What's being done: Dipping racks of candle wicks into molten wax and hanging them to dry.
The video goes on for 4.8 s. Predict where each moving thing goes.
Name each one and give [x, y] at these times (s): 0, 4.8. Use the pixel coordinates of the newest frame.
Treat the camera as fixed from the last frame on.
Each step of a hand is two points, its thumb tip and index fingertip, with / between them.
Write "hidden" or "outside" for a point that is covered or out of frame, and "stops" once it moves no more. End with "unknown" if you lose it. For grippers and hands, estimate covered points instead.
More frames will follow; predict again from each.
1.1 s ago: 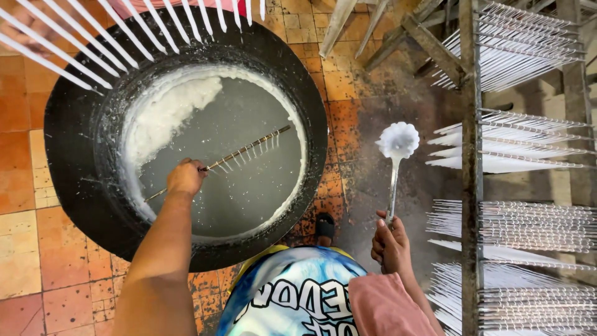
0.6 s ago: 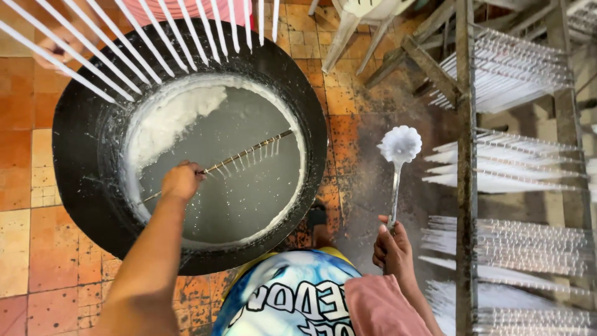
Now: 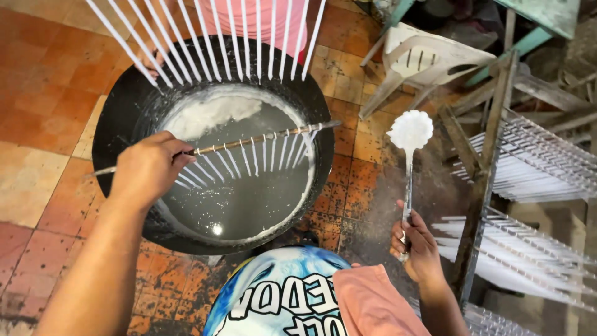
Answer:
wax-coated metal ladle: [409, 163] [208, 201]
right hand: [404, 224]/[399, 202] [264, 244]/[251, 228]

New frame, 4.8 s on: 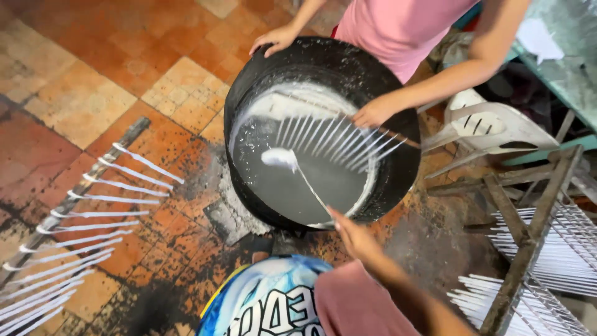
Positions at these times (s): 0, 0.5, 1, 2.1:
rod of white candle wicks: hidden [68, 236] [33, 308] outside
wax-coated metal ladle: [298, 173] [313, 197] [312, 187] [2, 82]
right hand: [337, 227]/[326, 210] [333, 259]/[331, 239] [327, 241]/[323, 225] [53, 111]/[44, 106]

